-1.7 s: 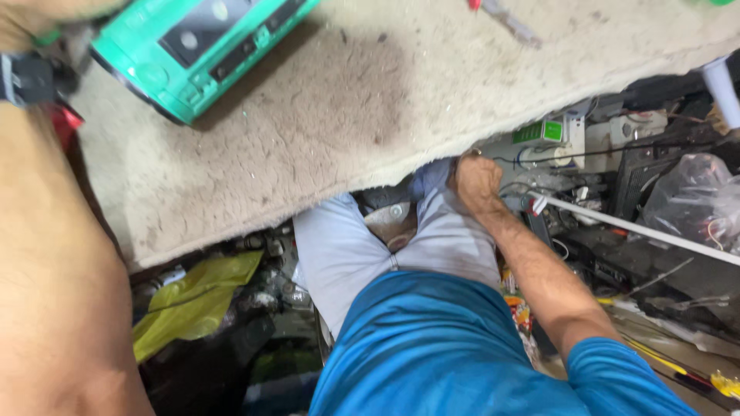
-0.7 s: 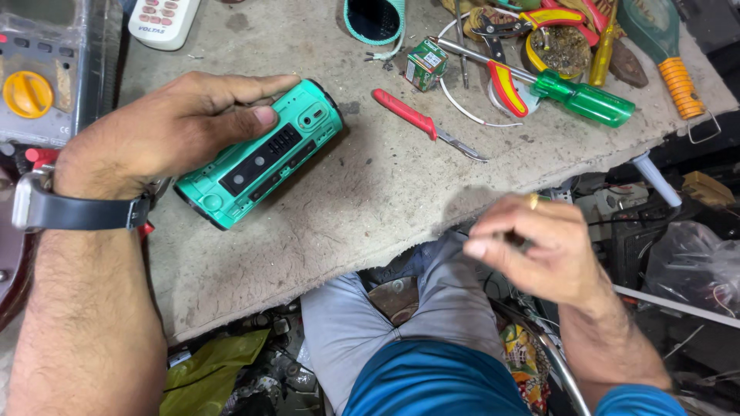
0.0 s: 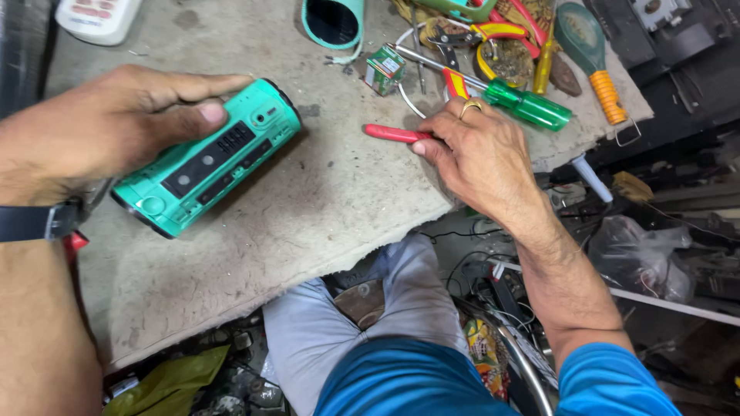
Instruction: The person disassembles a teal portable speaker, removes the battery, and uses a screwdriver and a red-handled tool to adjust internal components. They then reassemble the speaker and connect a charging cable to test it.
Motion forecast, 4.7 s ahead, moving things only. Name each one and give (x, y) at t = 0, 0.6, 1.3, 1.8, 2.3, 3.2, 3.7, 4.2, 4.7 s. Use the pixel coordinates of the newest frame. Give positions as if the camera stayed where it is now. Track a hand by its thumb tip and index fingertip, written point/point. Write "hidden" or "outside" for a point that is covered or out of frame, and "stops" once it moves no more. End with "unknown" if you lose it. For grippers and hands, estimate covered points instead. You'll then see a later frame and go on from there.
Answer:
small green cardboard box: (385, 68) (385, 68) (412, 20) (397, 13) (383, 6) stops
left hand: (228, 118)/(257, 91) (214, 119)/(239, 92) (224, 117)/(247, 88) (226, 120)/(252, 89) (223, 119)/(246, 86) (235, 111)/(257, 72) (234, 120)/(254, 84) (249, 156)/(253, 85) (246, 151)/(253, 83)
right hand: (413, 148)/(422, 131) (526, 151)/(649, 112) (401, 40)/(421, 16) unknown

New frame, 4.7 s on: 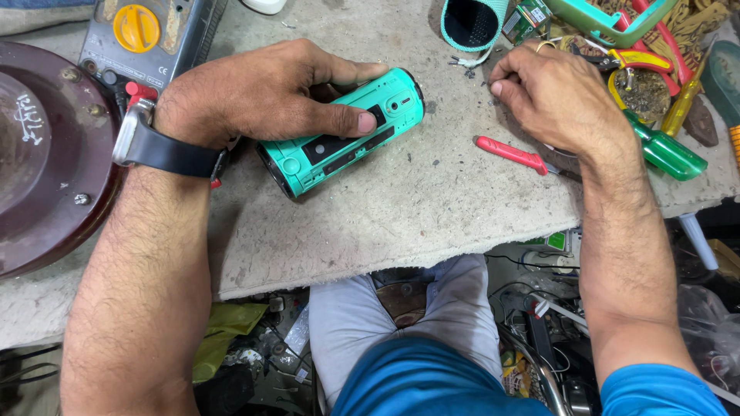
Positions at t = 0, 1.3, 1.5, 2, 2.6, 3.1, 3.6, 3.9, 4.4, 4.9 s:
teal portable speaker: (343, 135) (349, 139) (349, 141) stops
left hand: (370, 134)/(386, 70) (373, 160)/(391, 96) (375, 164)/(390, 99) (374, 168)/(375, 131) (375, 168)/(364, 127) (376, 166)/(366, 125) (378, 171)/(372, 118) (381, 172)/(409, 67) (380, 172)/(409, 72) (387, 173)/(416, 97)
right hand: (499, 88)/(503, 77) (495, 82)/(493, 74) (446, 93)/(450, 79) (426, 102)/(419, 88) (425, 105)/(420, 90) (424, 100)/(420, 87) (417, 106)/(417, 94) (488, 88)/(472, 80) (476, 123)/(480, 113) (424, 120)/(428, 104)

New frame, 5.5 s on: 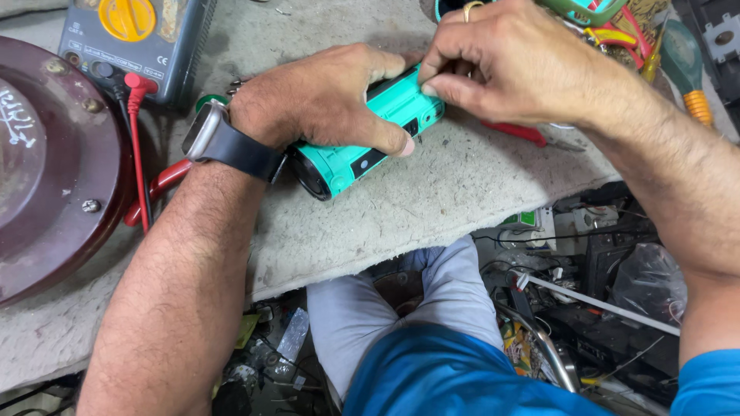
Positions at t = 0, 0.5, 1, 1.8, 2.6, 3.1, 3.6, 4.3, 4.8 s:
green-handled screwdriver: (610, 100) (610, 100) (610, 100) outside (566, 177) (568, 176) (574, 183) (579, 166) (575, 167)
left hand: (405, 155)/(401, 99) (394, 150)/(419, 43) (384, 155)/(425, 52) (385, 147)/(435, 53) (393, 149)/(444, 86) (394, 148)/(446, 83) (399, 148)/(449, 86) (405, 142)/(406, 33) (405, 146)/(406, 32)
right hand: (432, 90)/(431, 75) (467, 66)/(458, 63) (667, 68)/(674, 61) (696, 193)/(728, 165) (575, 201)/(601, 181) (580, 198)/(589, 178) (620, 245)/(585, 206) (595, 201)/(619, 173) (595, 201)/(617, 174)

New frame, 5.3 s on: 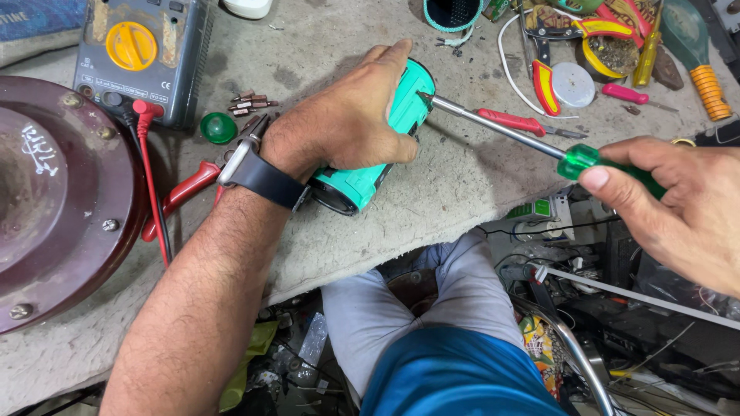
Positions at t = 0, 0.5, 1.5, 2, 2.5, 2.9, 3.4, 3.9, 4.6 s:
green-handled screwdriver: (569, 158) (569, 163) (574, 147) (567, 160) (570, 157) (567, 157) (553, 167) stops
left hand: (404, 148)/(397, 35) (402, 150)/(397, 34) (400, 148)/(396, 32) (402, 149)/(397, 33) (399, 150)/(396, 32) (403, 153)/(399, 30) (395, 158)/(395, 35) stops
right hand: (596, 188)/(610, 181) (593, 179)/(600, 172) (581, 177)/(600, 153) (577, 188)/(604, 156) (583, 188)/(606, 161) (575, 184)/(595, 151) (570, 171)/(570, 180) (581, 185)/(595, 153) (583, 207)/(586, 149)

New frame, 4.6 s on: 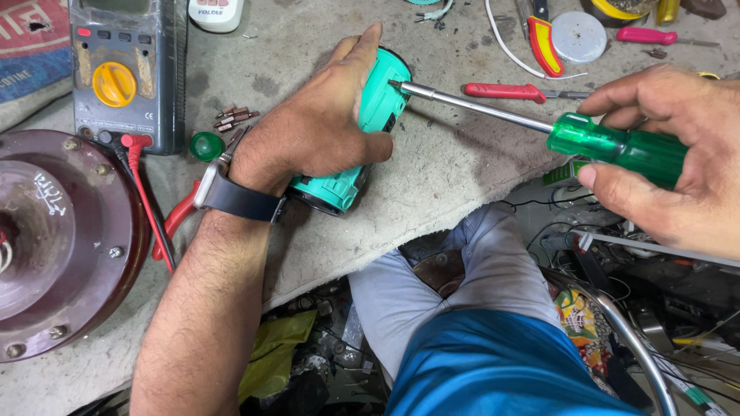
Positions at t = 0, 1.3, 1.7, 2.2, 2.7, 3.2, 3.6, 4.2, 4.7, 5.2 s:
green-handled screwdriver: (556, 131) (557, 135) (554, 135) (550, 135) (555, 137) (566, 108) (565, 103) (616, 96) (597, 99) (595, 109)
left hand: (380, 149)/(366, 20) (383, 147)/(357, 24) (382, 149)/(359, 25) (381, 148)/(358, 26) (380, 148)/(358, 26) (381, 146)/(356, 24) (386, 130)/(355, 21) stops
right hand: (593, 176)/(592, 111) (603, 183)/(540, 132) (602, 184)/(538, 133) (596, 185)/(539, 129) (581, 170)/(566, 99) (600, 131)/(583, 88) (530, 130)/(562, 100) (518, 106)/(537, 103) (473, 96)/(494, 89) (464, 96)/(489, 85)

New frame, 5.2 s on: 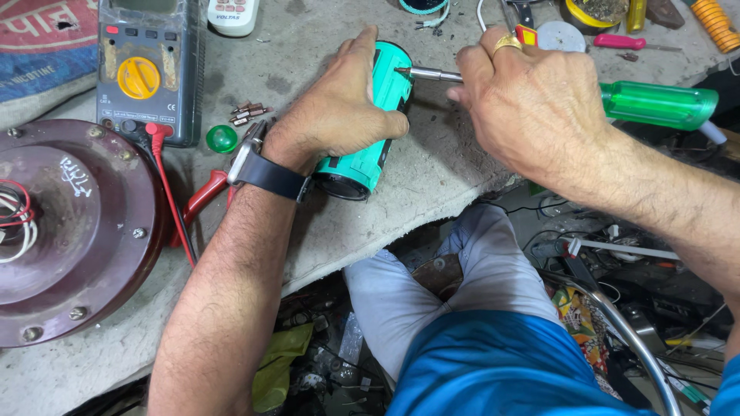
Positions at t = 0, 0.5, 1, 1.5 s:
green-handled screwdriver: (584, 96) (588, 79) (581, 90) (576, 71)
right hand: (465, 90)/(488, 79) (474, 79)/(480, 70) (457, 79)/(473, 74) (439, 85)/(466, 77)

